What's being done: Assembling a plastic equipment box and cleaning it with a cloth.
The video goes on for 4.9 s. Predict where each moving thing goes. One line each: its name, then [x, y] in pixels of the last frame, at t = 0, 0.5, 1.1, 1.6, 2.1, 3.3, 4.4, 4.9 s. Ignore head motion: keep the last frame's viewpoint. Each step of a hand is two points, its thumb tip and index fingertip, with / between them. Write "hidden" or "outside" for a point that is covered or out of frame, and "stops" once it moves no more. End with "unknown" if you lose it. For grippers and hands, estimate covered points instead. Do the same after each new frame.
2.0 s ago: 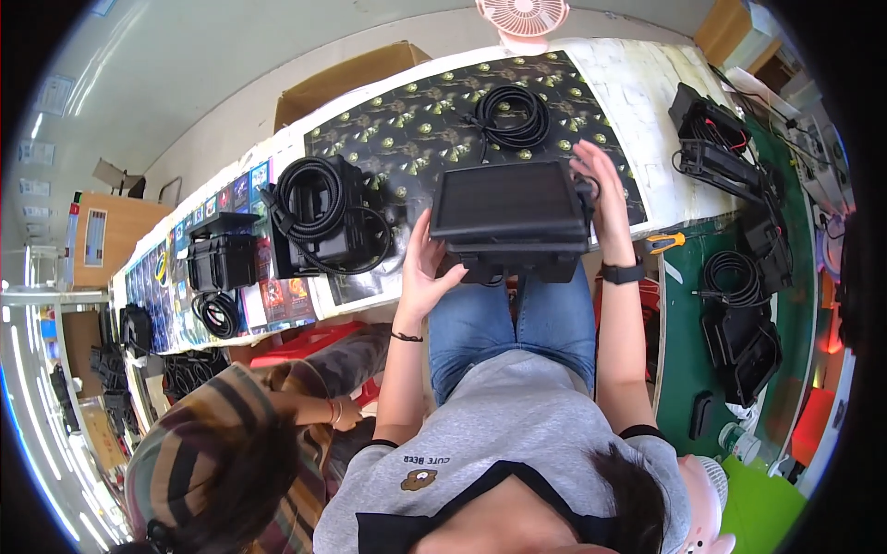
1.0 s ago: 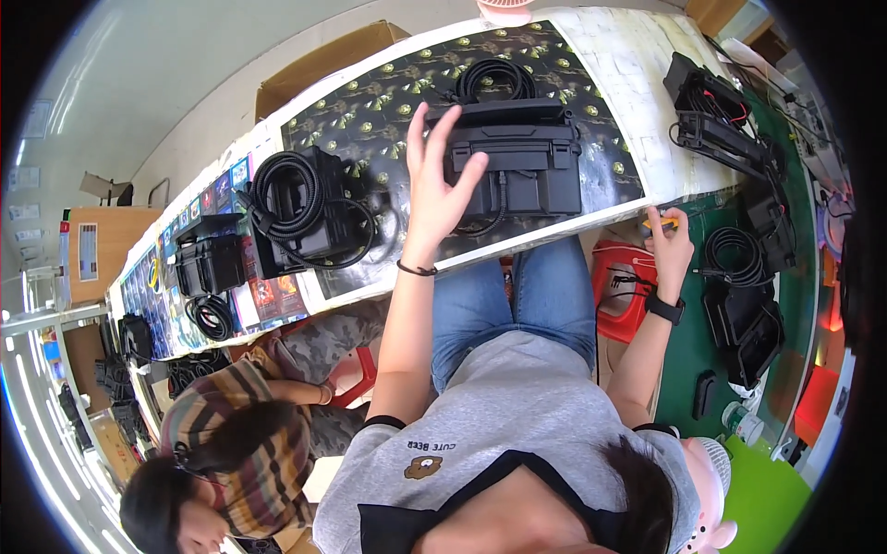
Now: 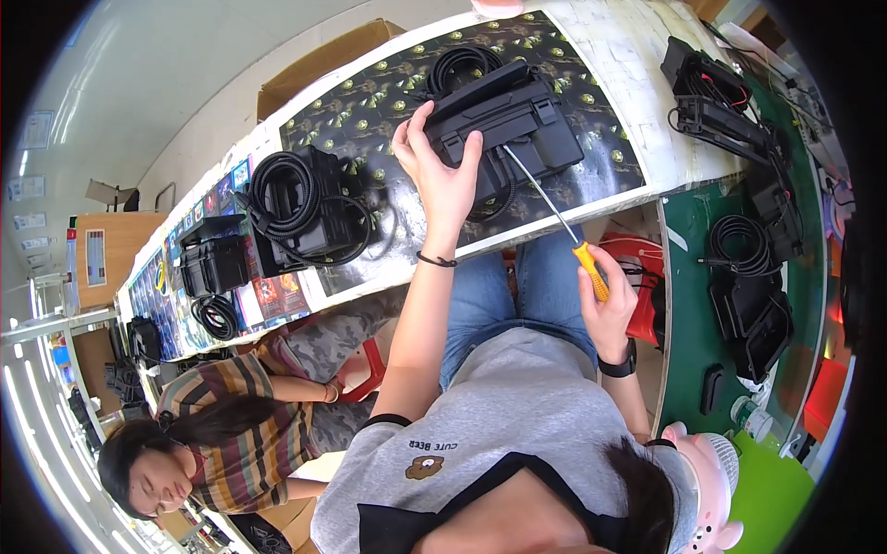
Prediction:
black equipment box with screen: [504, 132] [501, 132] [503, 130] [500, 130] [498, 130] [461, 155] [476, 140] [488, 146]
yellow-handled screwdriver: [568, 233] [549, 239] [551, 240] [554, 253] [556, 249] [600, 112] [566, 97] [568, 94]
left hand: [476, 139]/[427, 105] [474, 140]/[427, 106] [476, 137]/[432, 102] [471, 138]/[427, 108] [469, 141]/[422, 115] [412, 185]/[367, 156] [436, 121]/[393, 84] [488, 159]/[460, 86]
right hand: [584, 268]/[594, 246] [579, 262]/[556, 255] [575, 268]/[565, 245] [580, 276]/[581, 241] [574, 280]/[581, 245] [547, 117]/[561, 125] [530, 99]/[538, 102] [525, 103]/[532, 105]

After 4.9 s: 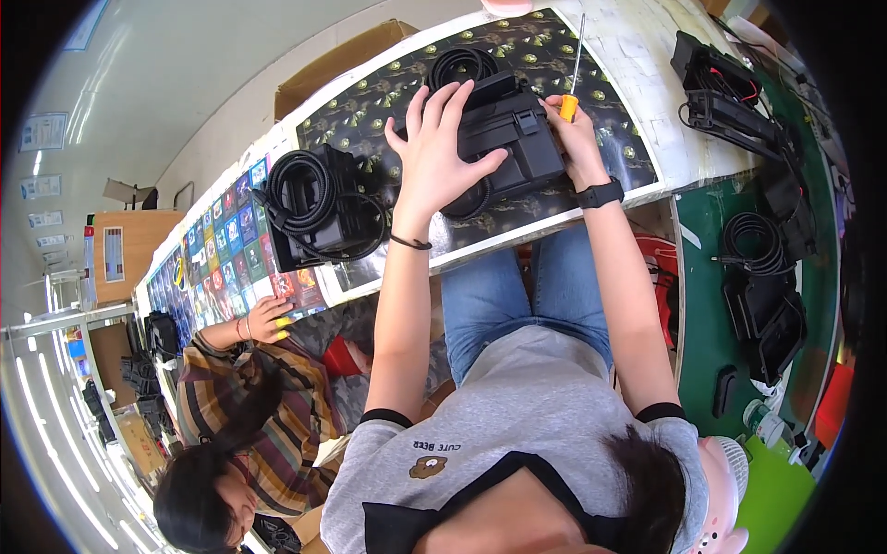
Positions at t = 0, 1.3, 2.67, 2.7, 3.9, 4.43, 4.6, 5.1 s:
black equipment box with screen: [499, 143] [572, 140] [249, 231] [249, 230] [251, 221] stops
coiled black cable: [462, 66] [435, 129] [252, 184] [252, 183] [241, 185] stops
yellow-handled screwdriver: [572, 89] [647, 161] [645, 104] [664, 107] [532, 201] [582, 175] [580, 163] [597, 177]
open black plastic box with red wire: [723, 94] [723, 94] [723, 94] [723, 94] [488, 128] [465, 156] [467, 164] [481, 174]
coiled black cable: hidden hidden hidden hidden [488, 126] [458, 143] [472, 159] [500, 193]
left hand: [500, 156]/[470, 84] [478, 163]/[453, 141] [282, 212]/[259, 183] [280, 210]/[257, 183] [402, 188]/[396, 173] [436, 174]/[441, 169] [483, 218]/[487, 205] [491, 216]/[469, 170]
right hand: [537, 101]/[544, 103] [609, 172]/[636, 155] [616, 114]/[627, 96] [643, 112]/[654, 97] [560, 212]/[550, 194] [558, 184]/[560, 178] [564, 167]/[566, 168] [568, 189]/[582, 180]

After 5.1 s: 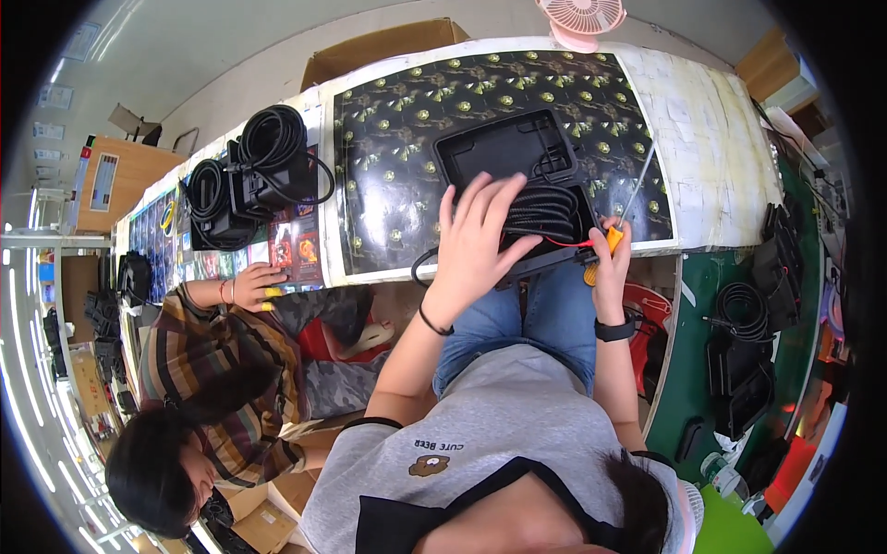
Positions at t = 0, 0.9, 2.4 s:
yellow-handled screwdriver: [621, 222] [622, 238] [623, 244]
coiled black cable: [535, 215] [375, 157] [375, 157]
left hand: [521, 234]/[516, 185] [466, 294]/[458, 231] [516, 250]/[525, 237]
right hand: [592, 226]/[606, 220] [597, 239]/[605, 236] [597, 244]/[603, 243]

